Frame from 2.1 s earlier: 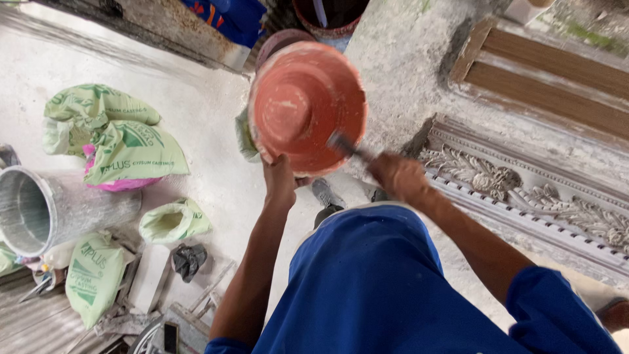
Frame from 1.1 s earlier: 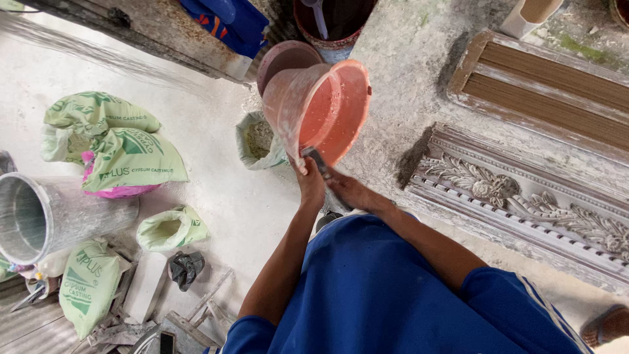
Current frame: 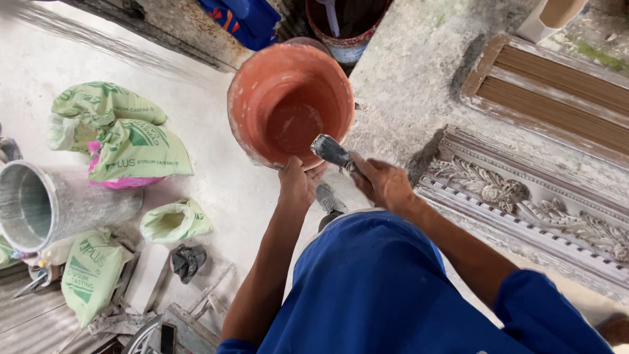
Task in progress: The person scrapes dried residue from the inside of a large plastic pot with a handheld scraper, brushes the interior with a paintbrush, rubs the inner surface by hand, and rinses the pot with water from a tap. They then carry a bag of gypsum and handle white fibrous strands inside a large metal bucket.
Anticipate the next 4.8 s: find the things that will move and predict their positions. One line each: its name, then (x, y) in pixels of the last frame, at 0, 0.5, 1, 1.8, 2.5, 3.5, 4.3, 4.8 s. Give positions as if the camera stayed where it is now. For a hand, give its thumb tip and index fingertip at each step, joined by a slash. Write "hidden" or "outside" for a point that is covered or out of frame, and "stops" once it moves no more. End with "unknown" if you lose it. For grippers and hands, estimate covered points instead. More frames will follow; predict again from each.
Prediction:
orange plastic pot: (291, 106) (292, 107) (302, 108) (335, 118) (331, 129) (333, 123) (324, 130) (299, 122)
dark-bladed metal scraper: (341, 158) (366, 112) (345, 143) (337, 155) (335, 157) (341, 170) (332, 184) (360, 139)
left hand: (297, 154)/(308, 147) (306, 158)/(311, 148) (316, 156)/(323, 149) (330, 159)/(318, 154) (319, 165)/(293, 150) (313, 162)/(309, 151) (313, 168)/(297, 158) (296, 173)/(297, 164)
right hand: (355, 174)/(353, 150) (370, 145)/(371, 129) (364, 152)/(361, 131) (345, 174)/(340, 167) (340, 175)/(334, 163) (360, 186)/(353, 165) (343, 197)/(340, 181) (363, 172)/(367, 156)

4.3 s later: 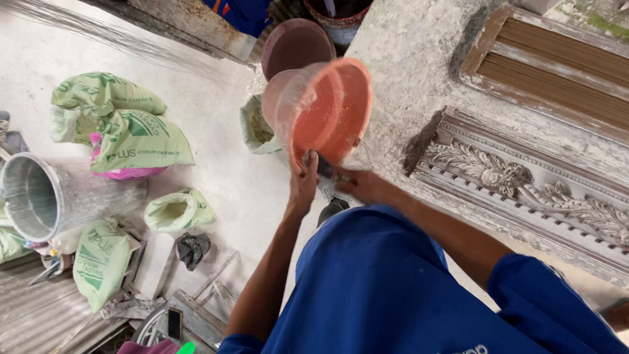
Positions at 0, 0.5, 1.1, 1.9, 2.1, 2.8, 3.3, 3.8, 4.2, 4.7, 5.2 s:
orange plastic pot: (319, 114) (293, 107) (294, 110) (350, 118) (352, 119) (353, 116) (361, 115) (364, 117) (367, 119) (368, 120) (365, 123)
dark-bladed metal scraper: (329, 170) (357, 123) (360, 94) (329, 126) (347, 114) (356, 129) (401, 139) (365, 104) (384, 106) (355, 110) (390, 105)
left hand: (309, 154)/(293, 144) (291, 159)/(293, 150) (283, 160)/(292, 153) (307, 155)/(304, 145) (314, 155)/(322, 158) (306, 145)/(297, 130) (311, 140)/(308, 129) (315, 147)/(312, 133) (318, 147)/(311, 133) (318, 151)/(314, 139) (323, 153)/(319, 131)
right hand: (340, 183)/(338, 168) (361, 158)/(364, 141) (369, 117)/(371, 91) (338, 141)/(341, 123) (348, 126)/(349, 114) (360, 133)/(362, 133) (379, 137)/(380, 139) (380, 118)/(380, 118) (386, 124)/(386, 125) (375, 118)/(374, 118) (393, 126)/(383, 102)

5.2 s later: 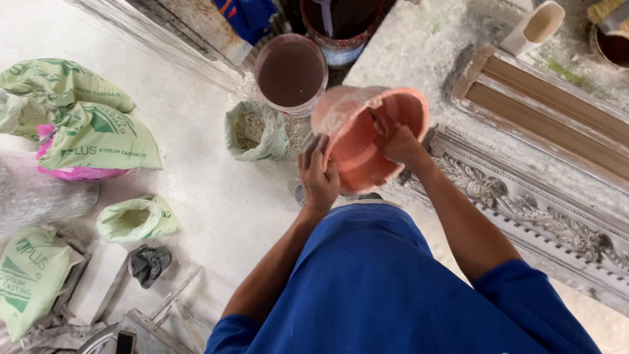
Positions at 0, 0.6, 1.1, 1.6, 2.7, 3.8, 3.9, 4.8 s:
orange plastic pot: (369, 136) (353, 129) (351, 127) (347, 132) (353, 149) (340, 126) (344, 131) (260, 117)
dark-bladed metal scraper: (379, 125) (342, 110) (349, 104) (327, 109) (413, 107) (370, 146) (374, 150) (373, 110)
left hand: (327, 161)/(325, 139) (307, 154)/(300, 130) (303, 148)/(297, 123) (299, 143)/(296, 128) (310, 151)/(307, 131) (299, 119)/(301, 86) (309, 117)/(315, 86) (229, 153)/(217, 139)
right hand: (380, 144)/(373, 121) (342, 116)/(335, 122) (360, 128)/(361, 106) (341, 133)/(343, 118) (399, 123)/(404, 118) (392, 157)/(392, 162) (401, 156)/(396, 147) (385, 126)/(378, 128)

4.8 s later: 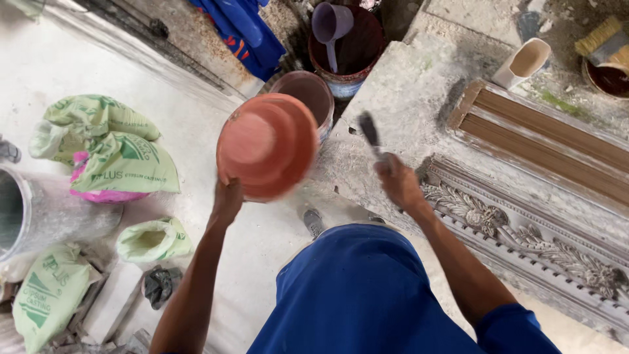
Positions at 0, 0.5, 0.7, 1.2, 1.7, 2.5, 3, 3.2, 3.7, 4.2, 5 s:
orange plastic pot: (267, 147) (143, 109) (136, 114) (194, 113) (314, 118) (345, 148) (364, 131) (366, 132) (374, 124) (374, 123) (363, 164)
dark-bladed metal scraper: (374, 141) (217, 106) (239, 80) (269, 133) (478, 161) (483, 26) (488, 26) stops
wide paintbrush with red-tipped handle: (611, 48) (611, 48) (611, 48) (611, 48) (611, 48) (611, 48) (610, 79) outside outside outside (363, 160)
left hand: (237, 180)/(227, 167) (132, 158)/(125, 147) (123, 152)/(114, 146) (192, 156)/(172, 138) (281, 152)/(275, 140) (317, 169)/(319, 171) (342, 157)/(339, 150) (341, 155)/(337, 152) (352, 150)/(348, 143) (347, 147)/(342, 144) (321, 165)/(328, 135)
right hand: (384, 156)/(378, 158) (223, 136)/(235, 140) (219, 119)/(231, 120) (272, 159)/(280, 165) (471, 180)/(465, 179) (462, 52)/(477, 41) (614, 89)/(600, 101) outside outside outside (354, 165)/(355, 144)

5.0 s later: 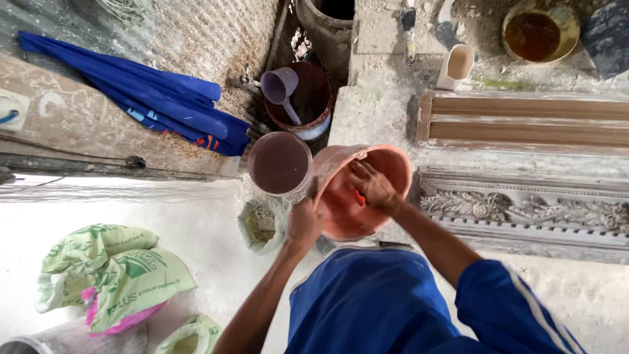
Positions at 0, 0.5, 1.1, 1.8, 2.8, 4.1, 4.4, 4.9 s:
orange plastic pot: (359, 191) (364, 184) (362, 175) (355, 191) (358, 176) (362, 171) (349, 183) (344, 182)
wide paintbrush with red-tipped handle: (357, 189) (349, 187) (347, 165) (375, 197) (386, 185) (382, 196) (373, 206) (361, 187)
left hand: (321, 207)/(317, 178) (325, 186)/(323, 169) (319, 178)/(315, 172) (345, 236)/(318, 211) (341, 212)/(322, 188) (332, 206)/(313, 178) (345, 225)/(310, 188) (336, 225)/(309, 199)
right hand: (350, 193)/(343, 175) (341, 179)/(334, 168) (336, 167)/(336, 163) (358, 194)/(357, 191) (375, 193)/(373, 189) (378, 197)/(377, 191) (371, 210)/(357, 198) (344, 181)/(342, 179)

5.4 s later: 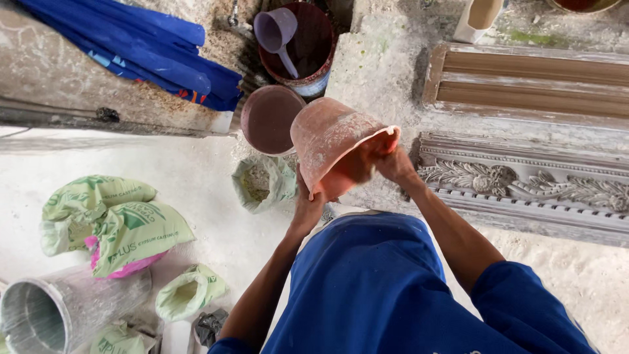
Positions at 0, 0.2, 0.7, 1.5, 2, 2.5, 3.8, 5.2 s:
orange plastic pot: (341, 147) (346, 138) (346, 134) (345, 145) (350, 135) (344, 139) (341, 140) (347, 145)
wide paintbrush with red-tipped handle: (370, 157) (364, 163) (353, 165) (366, 174) (383, 145) (364, 153) (346, 160) (375, 164)
left hand: (322, 190)/(297, 159) (318, 178)/(299, 147) (327, 171)/(298, 144) (319, 177)/(296, 156) (323, 168)/(296, 145) (326, 174)/(299, 152) stops
right hand: (365, 158)/(364, 159) (372, 158)/(373, 155) (361, 166)/(356, 160) (363, 169)/(365, 163) (375, 156)/(377, 147) (341, 145)/(340, 144) (353, 161)/(341, 153) (376, 170)/(374, 164)

